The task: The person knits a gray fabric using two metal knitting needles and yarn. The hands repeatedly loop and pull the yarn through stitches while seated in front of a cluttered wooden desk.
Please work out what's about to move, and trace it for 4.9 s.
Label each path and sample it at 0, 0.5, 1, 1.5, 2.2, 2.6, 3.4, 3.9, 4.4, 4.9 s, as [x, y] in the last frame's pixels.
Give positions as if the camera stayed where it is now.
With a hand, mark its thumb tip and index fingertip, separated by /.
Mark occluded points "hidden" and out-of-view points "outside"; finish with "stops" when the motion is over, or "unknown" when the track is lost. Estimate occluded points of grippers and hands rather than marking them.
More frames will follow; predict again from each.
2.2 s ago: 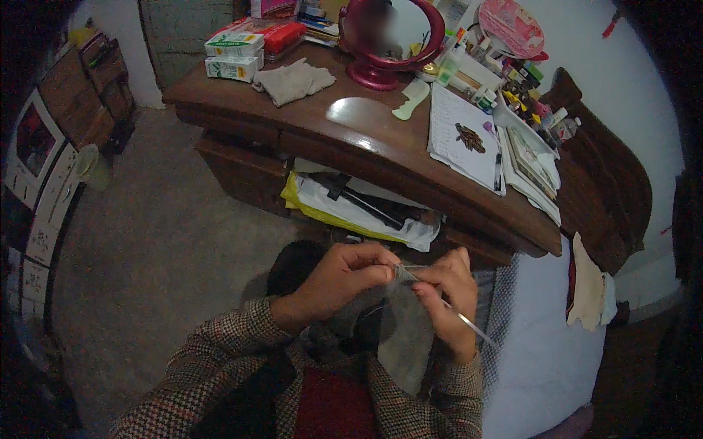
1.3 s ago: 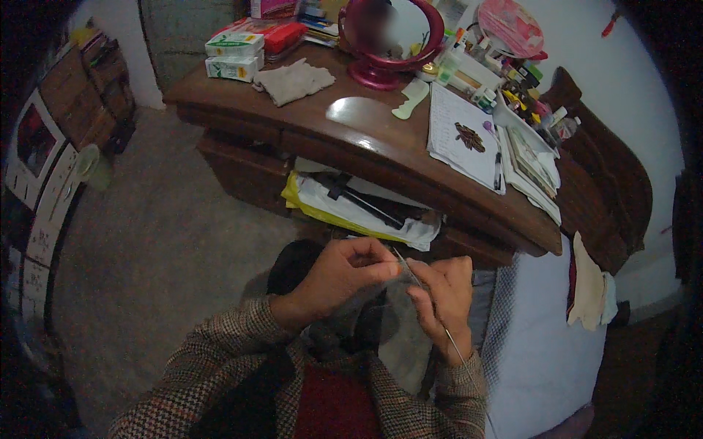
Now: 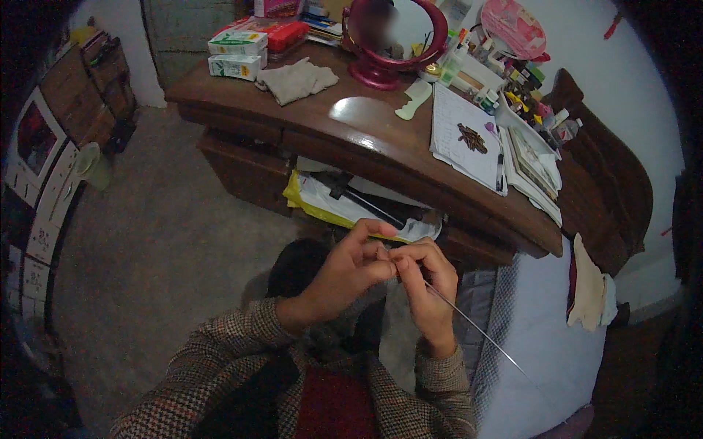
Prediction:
long metal knitting needle: [467, 318] [472, 312] [439, 330] [445, 333] [458, 350] [448, 353] [447, 349] [461, 333] [453, 334] [456, 339]
gray knitted fabric: [384, 283] [384, 291] [377, 291] [380, 299] [380, 303] [377, 298] [379, 310] [390, 298] [382, 298] [381, 301]
left hand: [392, 267]/[395, 238] [384, 279]/[384, 276] [394, 263]/[399, 254] [397, 273]/[399, 266] [397, 275]/[402, 266] [389, 269]/[396, 262] [396, 280]/[401, 274] [398, 281]/[404, 275] [393, 281]/[399, 277] [397, 275]/[405, 275]
right hand: [401, 261]/[400, 255] [409, 259]/[407, 260] [394, 293]/[419, 274] [399, 300]/[425, 267] [415, 300]/[424, 286] [414, 302]/[420, 293] [395, 301]/[422, 264] [409, 304]/[425, 285] [415, 306]/[426, 282] [406, 302]/[421, 289]

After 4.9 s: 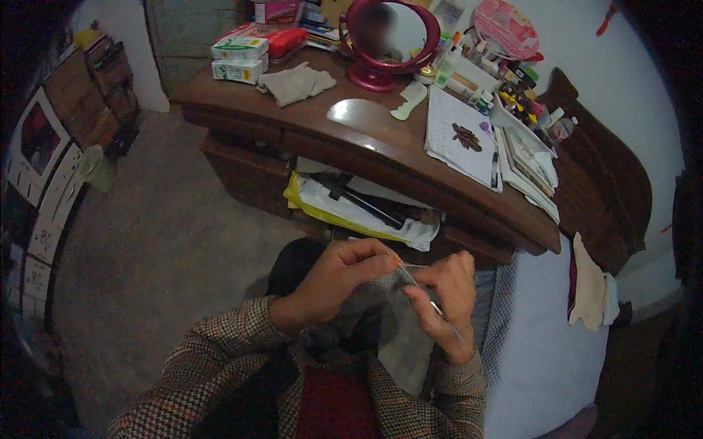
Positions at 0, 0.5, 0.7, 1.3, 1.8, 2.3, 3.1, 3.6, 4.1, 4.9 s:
long metal knitting needle: [451, 327] [464, 324] [469, 320] [435, 317] [455, 333] [447, 324] [436, 332] [470, 314] [434, 330] [439, 330]
left hand: [391, 264]/[399, 265] [389, 261]/[400, 262] [387, 264]/[395, 261] [382, 261]/[392, 261] [382, 256]/[388, 255] [388, 262]/[390, 259] [395, 277]/[397, 276] [384, 270]/[393, 268] [393, 268]/[396, 271] [398, 276]/[403, 277]
right hand: [400, 291]/[416, 279] [410, 298]/[416, 274] [416, 296]/[415, 272] [395, 291]/[412, 268] [412, 292]/[415, 276] [403, 292]/[417, 259] [381, 292]/[405, 249] [411, 292]/[412, 273] [382, 297]/[400, 255] [372, 302]/[388, 255]

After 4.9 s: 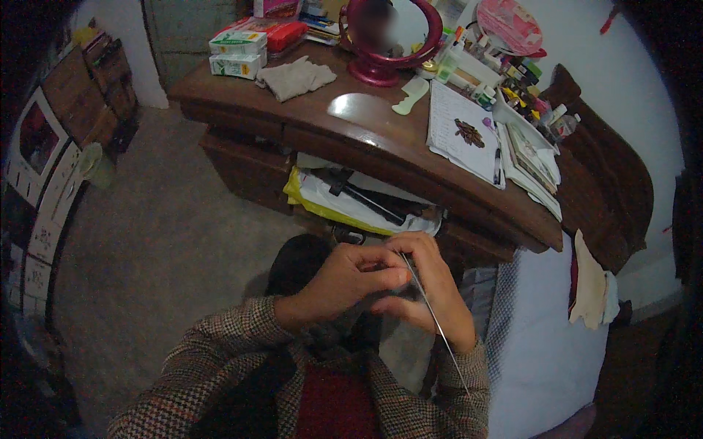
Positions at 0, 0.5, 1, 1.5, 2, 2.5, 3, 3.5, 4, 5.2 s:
long metal knitting needle: [442, 331] [457, 326] [436, 327] [468, 318] [433, 323] [472, 309] [432, 320] [469, 317] [444, 331] [432, 331]
second metal knitting needle: hidden [391, 261] hidden hidden hidden [395, 266] [395, 270] [396, 275] hidden hidden
gray knitted fabric: [368, 301] [368, 286] [368, 297] [376, 287] [369, 292] [376, 288] [367, 286] [375, 294] [371, 292] [364, 299]
left hand: [399, 276]/[405, 277] [384, 259]/[391, 254] [394, 271]/[395, 268] [385, 268]/[393, 264] [388, 267]/[394, 264] [384, 269]/[394, 266] [387, 263]/[393, 262] [391, 277]/[395, 271] [390, 270]/[393, 268] [391, 268]/[394, 265]
right hand: [373, 303]/[390, 255] [411, 289]/[415, 277] [375, 288]/[398, 248] [413, 289]/[407, 276] [385, 288]/[406, 249] [406, 288]/[412, 268] [386, 288]/[407, 253] [401, 291]/[411, 276] [388, 295]/[411, 262] [371, 287]/[395, 242]

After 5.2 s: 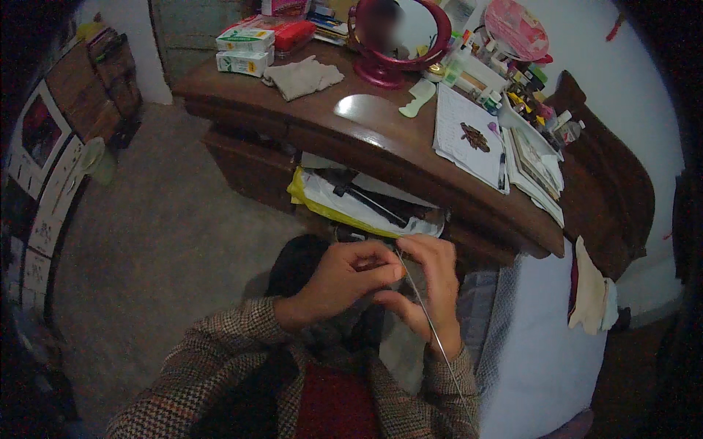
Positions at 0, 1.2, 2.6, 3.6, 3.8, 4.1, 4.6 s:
long metal knitting needle: [435, 334] [458, 333] [444, 332] [436, 335] [436, 336] [444, 324] [438, 326]
second metal knitting needle: hidden [396, 262] hidden hidden hidden [386, 250] hidden
gray knitted fabric: [367, 301] [375, 289] [376, 291] [374, 289] [363, 306] [372, 284] [370, 287]
left hand: [395, 270]/[398, 267] [386, 265]/[393, 260] [392, 272]/[395, 269] [388, 265]/[389, 264] [395, 280]/[396, 280] [379, 257]/[384, 250] [388, 266]/[392, 262]
right hand: [375, 289]/[400, 244] [407, 293]/[414, 272] [395, 295]/[414, 267] [401, 289]/[410, 276] [370, 304]/[386, 260] [404, 286]/[410, 270] [388, 296]/[414, 269]

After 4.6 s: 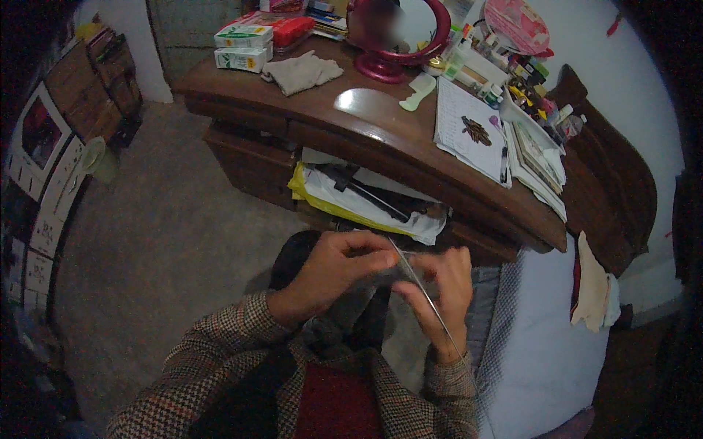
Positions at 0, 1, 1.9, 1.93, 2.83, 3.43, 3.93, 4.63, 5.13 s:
long metal knitting needle: [442, 322] [436, 330] [438, 334] [438, 334] [436, 324] [458, 315] [447, 323] [464, 320] [434, 330]
gray knitted fabric: [372, 282] [362, 298] [364, 302] [365, 302] [369, 290] [372, 279] [375, 282] [377, 280] [362, 297]
left hand: [391, 260]/[395, 257] [393, 267]/[395, 277] [394, 269]/[398, 267] [394, 270]/[399, 268] [391, 264]/[393, 262] [382, 255]/[387, 249] [388, 263]/[393, 261] [382, 260]/[389, 258] [393, 272]/[398, 274]
right hand: [391, 291]/[417, 264] [376, 284]/[398, 247] [380, 290]/[402, 252] [380, 289]/[400, 252] [383, 281]/[401, 254] [421, 286]/[414, 264] [401, 284]/[417, 266] [412, 287]/[416, 268] [373, 293]/[391, 250]

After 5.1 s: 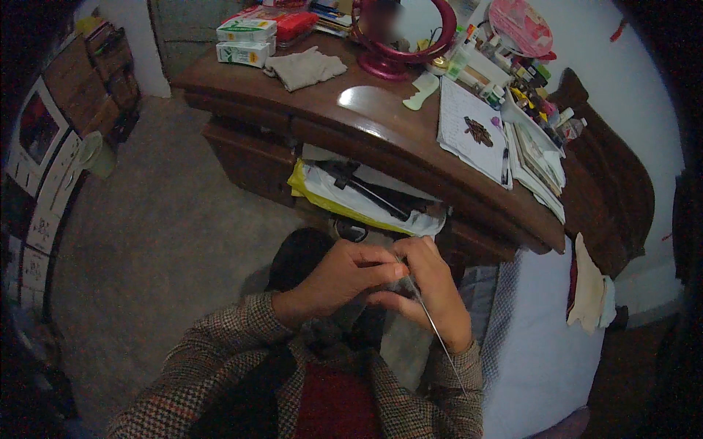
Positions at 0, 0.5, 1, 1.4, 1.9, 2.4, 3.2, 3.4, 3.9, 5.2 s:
long metal knitting needle: [436, 330] [454, 319] [437, 330] [434, 328] [455, 326] [443, 329] [453, 319] [437, 320] [453, 322] [460, 316]
gray knitted fabric: [365, 297] [376, 283] [364, 299] [363, 302] [372, 283] [371, 279] [376, 284] [374, 279] stops
left hand: [396, 273]/[400, 274] [389, 264]/[393, 262] [396, 276]/[400, 272] [396, 273]/[399, 272] [385, 258]/[393, 253] [382, 254]/[382, 252] [385, 263]/[389, 258] [389, 260]/[390, 257] [380, 257]/[389, 256] [380, 256]/[384, 255]
right hand: [376, 294]/[394, 251] [414, 289]/[417, 272] [372, 299]/[397, 237] [373, 294]/[401, 251] [405, 287]/[413, 276] [396, 278]/[406, 268] [401, 284]/[406, 270] [389, 286]/[412, 265] [405, 289]/[413, 270] [408, 290]/[411, 269]

